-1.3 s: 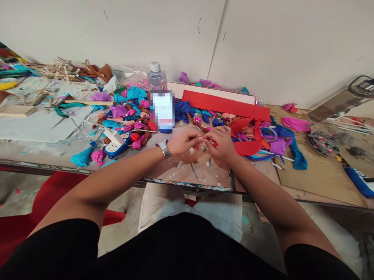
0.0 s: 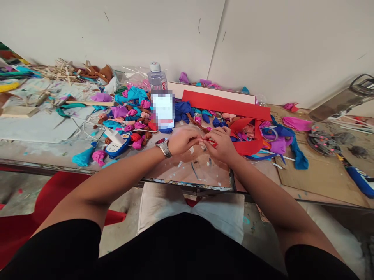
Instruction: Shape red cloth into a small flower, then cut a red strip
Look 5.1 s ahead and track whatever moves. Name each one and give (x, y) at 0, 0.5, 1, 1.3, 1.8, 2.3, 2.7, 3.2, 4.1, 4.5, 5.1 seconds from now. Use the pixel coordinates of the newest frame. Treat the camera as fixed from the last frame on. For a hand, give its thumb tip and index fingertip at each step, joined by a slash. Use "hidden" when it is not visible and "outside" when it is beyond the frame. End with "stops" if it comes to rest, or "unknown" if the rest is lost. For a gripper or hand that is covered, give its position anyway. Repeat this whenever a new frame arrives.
left hand: (204, 141)/(199, 144) (206, 138)/(201, 147) (203, 141)/(199, 144) (202, 141)/(201, 142) (202, 139)/(203, 139) (203, 139)/(203, 138) (203, 138)/(202, 137) (203, 137)/(205, 137) stops

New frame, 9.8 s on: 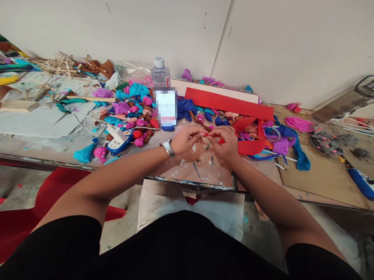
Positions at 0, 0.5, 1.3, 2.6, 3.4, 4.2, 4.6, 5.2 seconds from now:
left hand: (207, 134)/(208, 137) (209, 135)/(207, 136) (207, 136)/(209, 136) (207, 134)/(209, 137) (208, 137)/(208, 135) (209, 139)/(208, 143) (209, 140)/(206, 145) (210, 140)/(209, 140)

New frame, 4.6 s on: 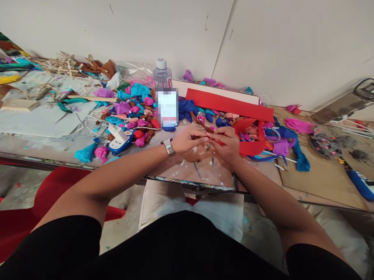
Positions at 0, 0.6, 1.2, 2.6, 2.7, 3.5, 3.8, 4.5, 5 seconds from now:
left hand: (211, 140)/(207, 146) (212, 141)/(210, 141) (210, 138)/(209, 140) (208, 132)/(206, 134) (208, 132)/(206, 134) (210, 137)/(210, 138) (210, 139)/(210, 137) (208, 133)/(208, 136) (209, 136)/(211, 139)

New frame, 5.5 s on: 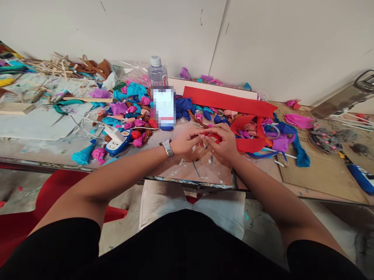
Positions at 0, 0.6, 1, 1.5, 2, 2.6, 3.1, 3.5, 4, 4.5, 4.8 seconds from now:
left hand: (208, 137)/(209, 141) (207, 133)/(204, 137) (207, 135)/(203, 140) (206, 133)/(203, 138) (206, 136)/(203, 142) (207, 139)/(205, 136) (206, 139)/(206, 133) (206, 139)/(204, 135) (205, 137)/(205, 135) (207, 139)/(208, 135) (205, 134)/(205, 131)

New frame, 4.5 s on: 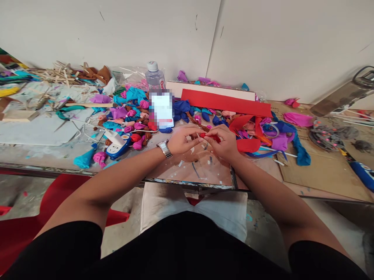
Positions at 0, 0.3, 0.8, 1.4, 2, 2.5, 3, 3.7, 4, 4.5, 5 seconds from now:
left hand: (204, 140)/(206, 136) (203, 135)/(203, 132) (204, 137)/(206, 136) (205, 137)/(206, 134) (204, 138)/(210, 135) (205, 139)/(207, 126) (202, 141)/(206, 127) (202, 135)/(201, 131) (202, 135)/(201, 133) (204, 137)/(202, 132) (204, 139)/(206, 127)
right hand: (204, 137)/(205, 137) (204, 137)/(204, 133) (205, 136)/(205, 135) (205, 136)/(204, 135) (204, 137)/(201, 130) (205, 137)/(202, 133) (204, 136)/(203, 133) (203, 137)/(204, 134) (204, 137)/(204, 137) (203, 138)/(203, 133) (203, 139)/(201, 133)

